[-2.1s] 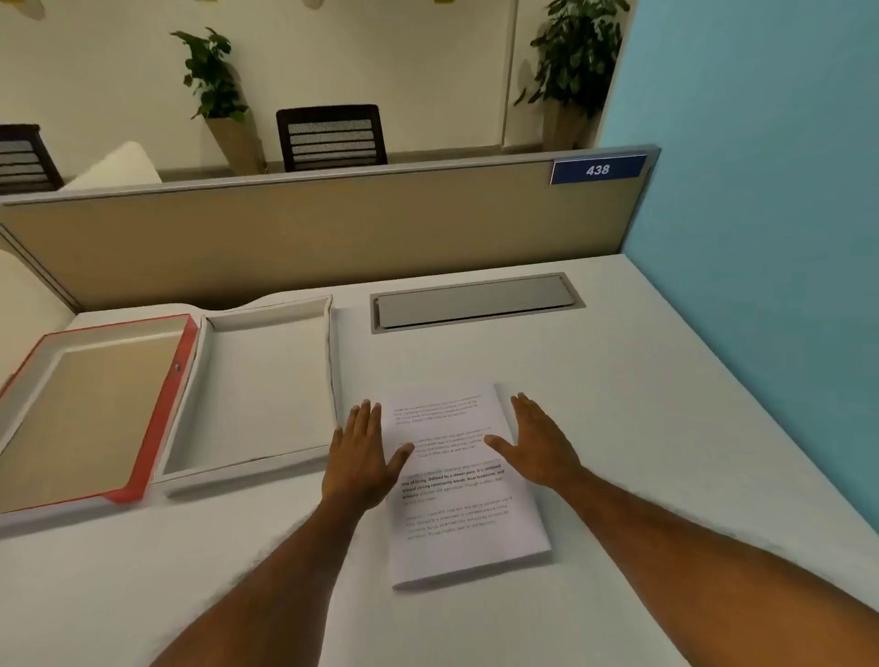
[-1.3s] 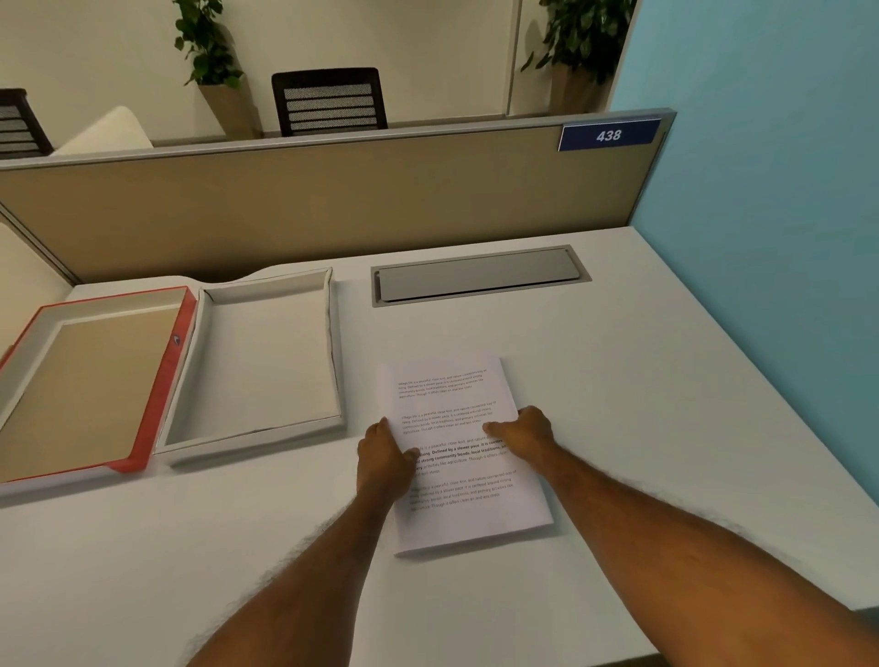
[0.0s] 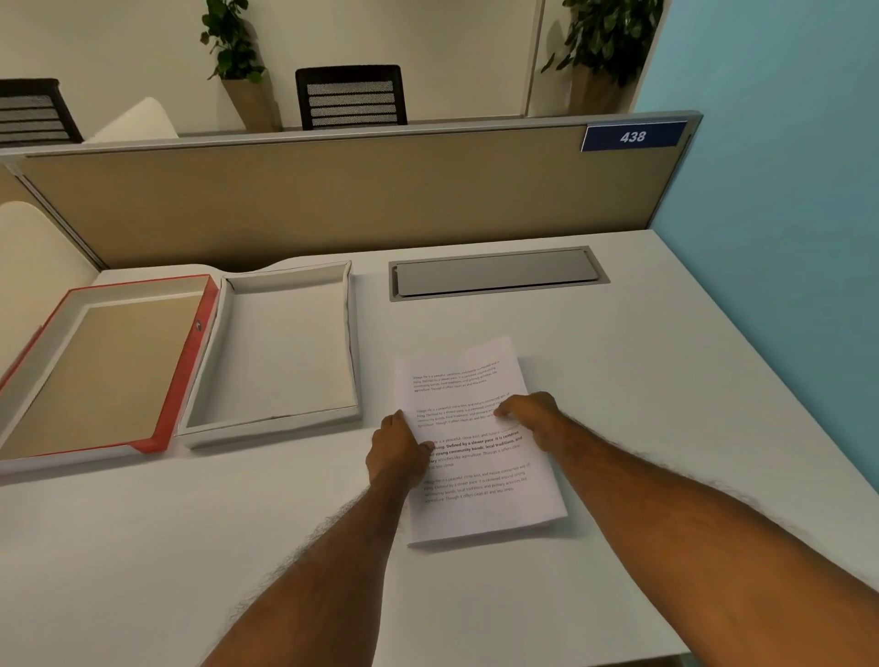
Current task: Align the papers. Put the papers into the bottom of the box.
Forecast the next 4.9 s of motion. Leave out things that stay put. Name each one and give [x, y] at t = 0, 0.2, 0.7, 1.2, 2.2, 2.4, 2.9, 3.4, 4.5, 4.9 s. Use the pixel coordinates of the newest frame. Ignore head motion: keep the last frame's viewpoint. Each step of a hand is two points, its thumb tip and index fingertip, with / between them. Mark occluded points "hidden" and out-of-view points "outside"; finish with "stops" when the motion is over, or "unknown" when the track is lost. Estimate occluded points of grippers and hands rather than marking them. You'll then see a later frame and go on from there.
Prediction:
stack of printed papers: [474, 439] [473, 438] [471, 430] [474, 400] [462, 363] [462, 362] [462, 364] [453, 356] [312, 352] [264, 332]
left hand: [433, 442]/[399, 416] [433, 442]/[399, 415] [435, 429]/[401, 419] [431, 384]/[406, 375] [396, 257]/[392, 279] [381, 267]/[391, 274] [408, 348]/[393, 338] [402, 369]/[393, 356] [252, 336]/[250, 354] [212, 317]/[210, 333]
right hand: [497, 418]/[508, 416] [504, 420]/[508, 416] [505, 409]/[508, 393] [518, 385]/[522, 370] [503, 256]/[531, 265] [522, 259]/[532, 267] [506, 349]/[521, 336] [500, 356]/[508, 339] [356, 317]/[368, 328] [308, 303]/[312, 314]

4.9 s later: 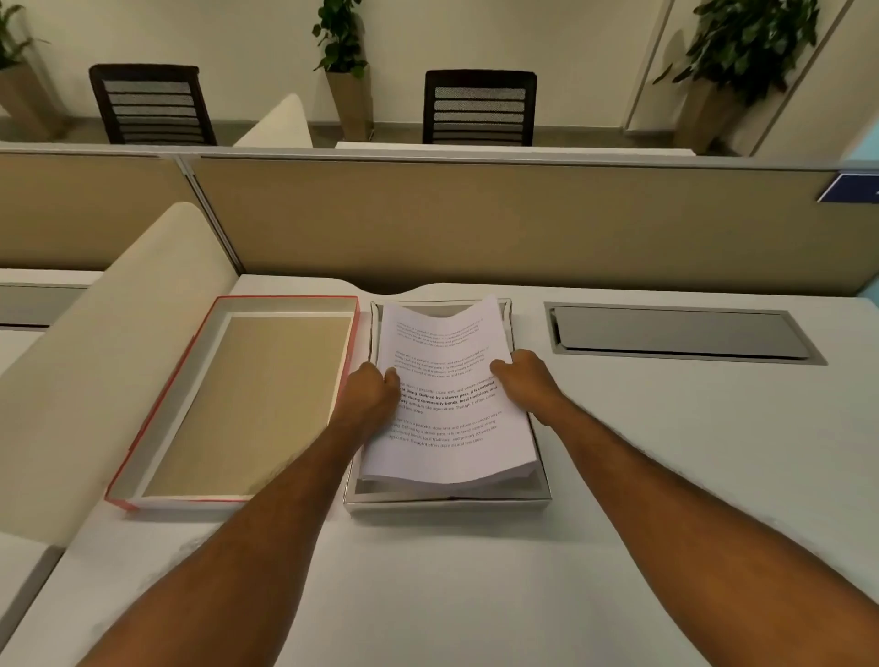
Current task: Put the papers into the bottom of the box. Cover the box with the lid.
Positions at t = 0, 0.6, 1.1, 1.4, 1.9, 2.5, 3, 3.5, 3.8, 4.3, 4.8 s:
stack of printed papers: [445, 389] [444, 390] [441, 395] [433, 406] stops
red-edged box lid: [253, 396] [253, 396] [253, 396] [253, 396] [253, 396] [257, 398] [243, 396] [242, 366] [281, 356] [293, 335] [367, 308]
left hand: [391, 365]/[380, 379] [400, 384]/[392, 385] [425, 422]/[386, 398] [432, 448]/[403, 408] [298, 464]/[256, 438] [185, 482]/[92, 498] [165, 478]/[87, 474] [184, 435]/[74, 424] [239, 438]/[138, 413] [171, 452]/[209, 450] [243, 390]/[252, 380]
right hand: [496, 361]/[494, 371] [488, 376]/[498, 377] [455, 411]/[492, 375] [449, 438]/[479, 400] [350, 473]/[385, 408] [263, 491]/[327, 418] [254, 500]/[301, 440] [183, 408]/[245, 381] [90, 361]/[149, 373] [221, 274]/[254, 273] [445, 288]/[448, 296]

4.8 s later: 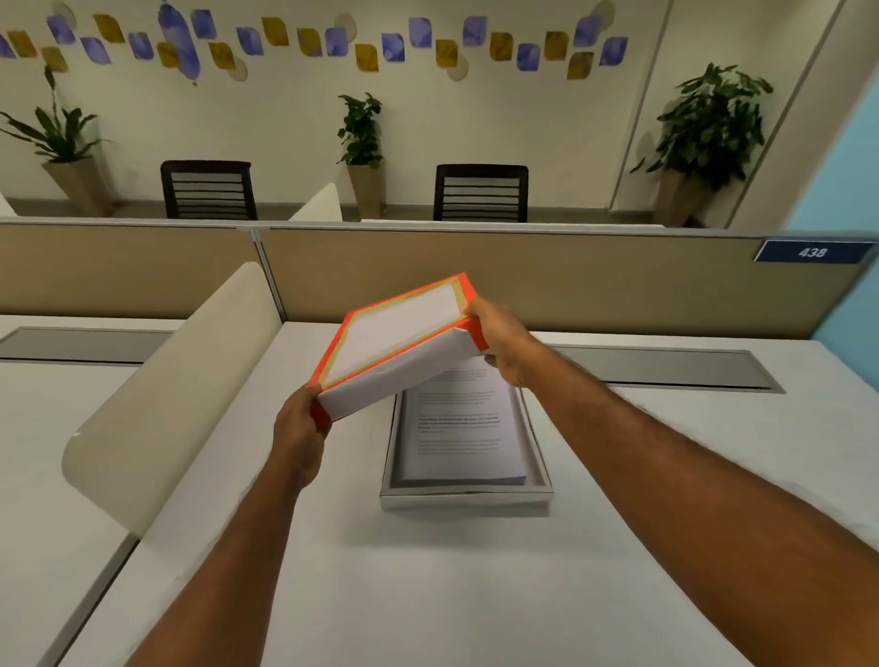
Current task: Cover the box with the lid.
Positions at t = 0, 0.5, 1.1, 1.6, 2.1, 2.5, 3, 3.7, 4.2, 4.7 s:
red-edged box lid: [400, 337] [448, 355] [455, 394] [453, 407] [457, 409] [452, 413] [445, 426] [448, 427] [449, 431] [448, 439]
left hand: [314, 388]/[318, 384] [371, 372]/[376, 370] [394, 448]/[388, 434] [390, 475]/[391, 460] [393, 474]/[388, 456] [398, 422]/[376, 417] [391, 357]/[403, 365] [418, 362]/[396, 352] [418, 365]/[398, 352] [447, 365]/[427, 345]
right hand: [466, 308]/[467, 317] [533, 342]/[524, 356] [528, 429]/[531, 407] [524, 458]/[531, 429] [534, 465]/[540, 439] [529, 418]/[544, 407] [509, 354]/[517, 354] [513, 353]/[517, 341] [516, 359]/[521, 347] [498, 356]/[507, 338]

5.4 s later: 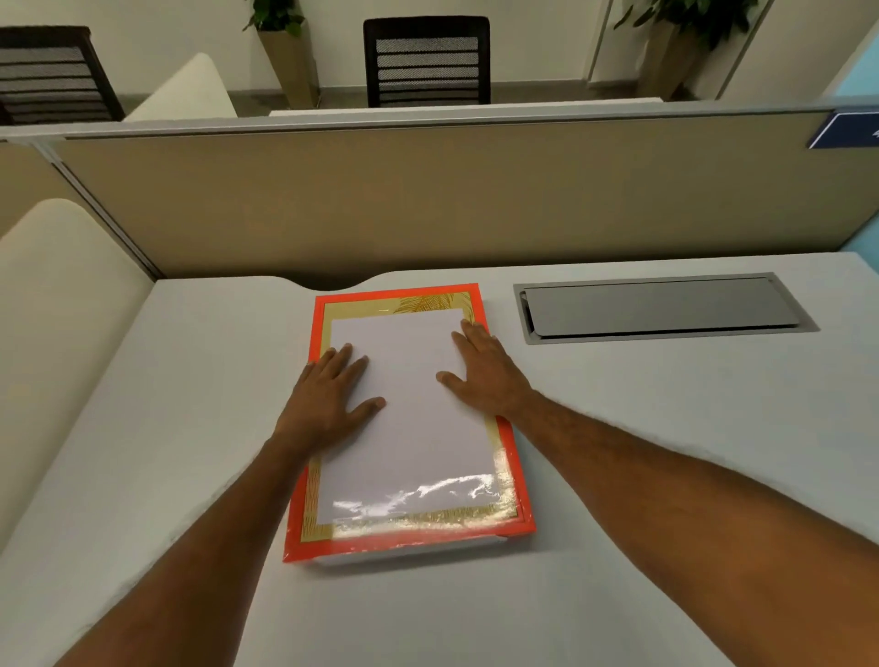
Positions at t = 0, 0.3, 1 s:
left hand: [381, 397]/[362, 355] [377, 429]/[357, 383] [378, 522]/[355, 453]
right hand: [440, 373]/[458, 332] [441, 406]/[458, 361] [449, 508]/[465, 445]

